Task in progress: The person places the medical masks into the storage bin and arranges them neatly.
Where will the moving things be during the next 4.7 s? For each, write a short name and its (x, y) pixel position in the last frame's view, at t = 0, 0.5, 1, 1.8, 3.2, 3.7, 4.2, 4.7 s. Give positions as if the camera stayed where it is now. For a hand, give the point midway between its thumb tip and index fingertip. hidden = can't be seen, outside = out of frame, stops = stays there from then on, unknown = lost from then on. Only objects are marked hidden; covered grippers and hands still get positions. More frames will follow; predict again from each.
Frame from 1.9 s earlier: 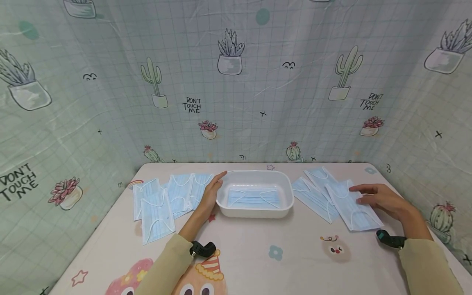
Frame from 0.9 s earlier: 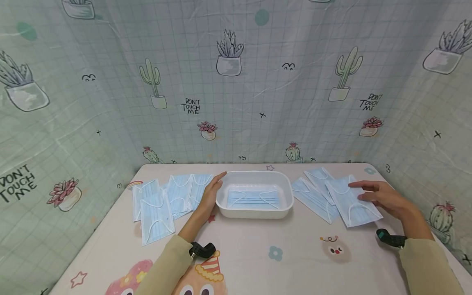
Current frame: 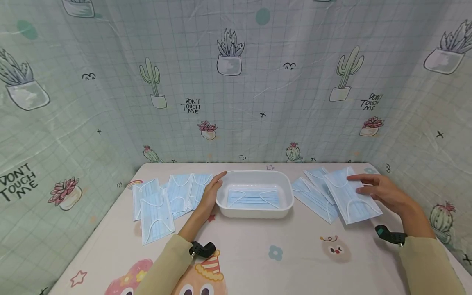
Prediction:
blue medical mask: (353, 196) (351, 194) (348, 194) (343, 191) (339, 188) (338, 188) (337, 188) (333, 188)
right hand: (351, 186) (349, 184) (346, 184) (342, 180) (339, 177) (338, 176) (336, 176) (332, 175)

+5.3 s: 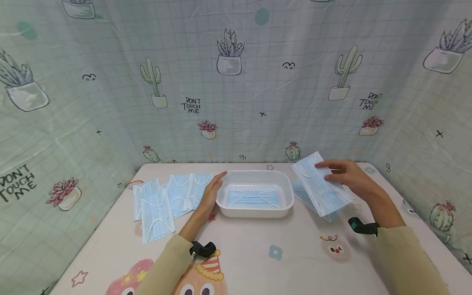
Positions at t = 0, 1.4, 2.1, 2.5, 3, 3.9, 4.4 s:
blue medical mask: (322, 184) (285, 171) (269, 174) (260, 182) (256, 190) (255, 194) (255, 194)
right hand: (320, 171) (283, 160) (263, 165) (253, 172) (249, 182) (248, 188) (248, 188)

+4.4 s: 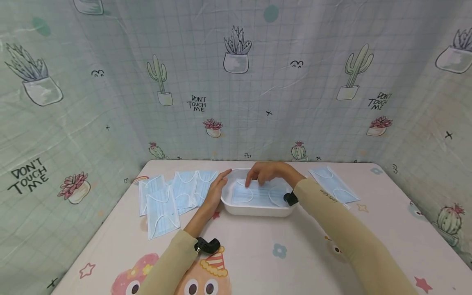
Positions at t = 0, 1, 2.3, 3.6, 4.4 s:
right hand: (253, 186) (252, 185) (250, 185) (302, 168) (339, 169)

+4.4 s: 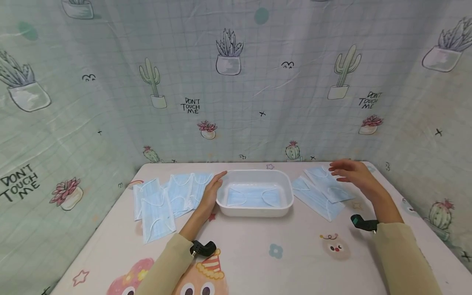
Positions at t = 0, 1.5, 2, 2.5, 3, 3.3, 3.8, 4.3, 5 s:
blue medical mask: (328, 184) (328, 184) (328, 184) (332, 186) (334, 185) (337, 187) (340, 189) stops
right hand: (332, 168) (341, 186) (342, 186) (345, 184) (346, 188) (345, 186) (343, 185) (338, 186) (341, 181)

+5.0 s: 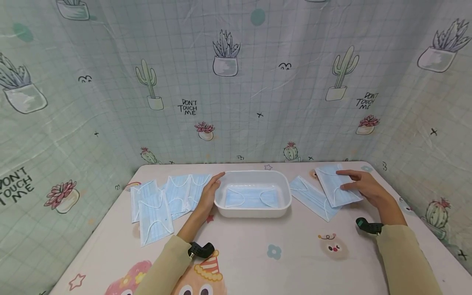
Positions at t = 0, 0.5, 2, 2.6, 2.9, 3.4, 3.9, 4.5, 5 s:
blue medical mask: (339, 186) (338, 180) (329, 171) (323, 170) (322, 170) (312, 169) (291, 169) (271, 171) (260, 180)
right hand: (338, 181) (337, 175) (329, 165) (323, 164) (321, 164) (312, 164) (290, 164) (269, 165) (258, 174)

